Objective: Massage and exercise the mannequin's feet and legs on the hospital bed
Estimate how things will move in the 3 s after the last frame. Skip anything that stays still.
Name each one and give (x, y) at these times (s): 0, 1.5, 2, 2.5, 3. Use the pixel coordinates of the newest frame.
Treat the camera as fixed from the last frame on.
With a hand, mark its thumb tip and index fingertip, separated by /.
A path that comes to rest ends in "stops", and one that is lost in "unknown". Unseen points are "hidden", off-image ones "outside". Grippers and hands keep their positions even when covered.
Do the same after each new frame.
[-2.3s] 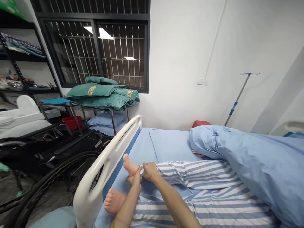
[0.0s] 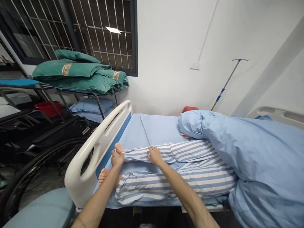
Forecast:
mannequin's left leg in striped pajamas: (165, 186) (165, 186) (178, 190) (183, 188) (245, 160)
right hand: (148, 155)/(147, 150) (145, 177)/(145, 170) (140, 195)/(139, 174) (130, 189)/(130, 176) (206, 107)/(208, 98)

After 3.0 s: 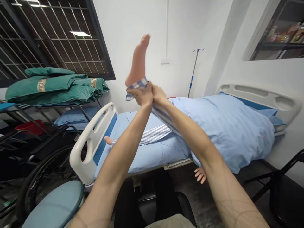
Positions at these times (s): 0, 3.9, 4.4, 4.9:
mannequin's left leg in striped pajamas: (162, 116) (156, 150) (158, 135) (181, 118)
right hand: (143, 94)/(147, 89) (126, 159)/(127, 157) (127, 130)/(128, 127) (170, 83)/(171, 82)

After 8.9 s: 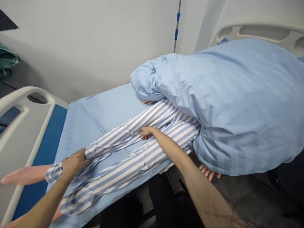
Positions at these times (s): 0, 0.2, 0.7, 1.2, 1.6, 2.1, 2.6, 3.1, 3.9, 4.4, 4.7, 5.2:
mannequin's right leg in striped pajamas: (124, 133) (120, 128) (127, 101) (127, 101) (127, 103) (120, 121) (119, 119) (126, 103) (128, 102) (121, 116) (121, 119) (124, 105)
left hand: (86, 156)/(86, 152) (73, 153)/(72, 149) (112, 144)/(105, 140) (121, 140)/(115, 137) (114, 145)/(107, 141) (61, 148)/(58, 145) (55, 147)/(54, 141) (106, 146)/(99, 140) (115, 145)/(108, 140) (75, 151)/(72, 146) (57, 143)/(59, 138) (90, 148)/(87, 141)
right hand: (141, 137)/(142, 137) (142, 132)/(141, 129) (141, 117)/(140, 110) (142, 117)/(141, 108) (143, 117)/(140, 109) (141, 124)/(141, 123) (141, 124)/(140, 122) (142, 117)/(140, 109) (144, 117)/(142, 109) (141, 122)/(141, 118) (140, 126)/(141, 123) (141, 118)/(141, 113)

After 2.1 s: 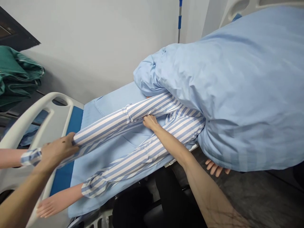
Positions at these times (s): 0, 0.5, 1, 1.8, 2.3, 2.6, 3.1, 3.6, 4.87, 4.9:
mannequin's right leg in striped pajamas: (124, 118) (123, 117) (128, 101) (129, 100) (123, 114) (123, 117) (126, 103) (133, 94) (129, 127) (129, 126)
left hand: (76, 143)/(74, 140) (71, 142)/(70, 137) (114, 141)/(107, 136) (122, 140)/(115, 136) (88, 146)/(86, 141) (72, 138)/(74, 134) (100, 143)/(97, 137) (127, 137)/(121, 132) (94, 155)/(95, 147) (95, 155)/(96, 147)
right hand: (144, 121)/(145, 120) (145, 120)/(144, 119) (144, 114)/(142, 106) (147, 113)/(144, 106) (144, 118)/(144, 115) (144, 122)/(145, 120) (144, 115)/(144, 110) (145, 113)/(146, 103) (149, 130)/(149, 126) (149, 130)/(149, 126)

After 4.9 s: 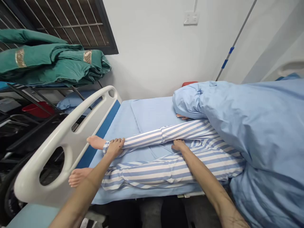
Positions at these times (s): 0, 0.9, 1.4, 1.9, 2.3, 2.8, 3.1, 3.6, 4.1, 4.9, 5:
mannequin's right leg in striped pajamas: (160, 135) (156, 137) (151, 151) stops
left hand: (121, 147)/(124, 140) (120, 148)/(121, 142) (141, 175)/(140, 162) (138, 198)/(137, 179) outside outside outside outside outside outside outside
right hand: (172, 146)/(173, 142) (174, 146)/(174, 143) (179, 168)/(180, 162) outside outside outside outside outside outside stops

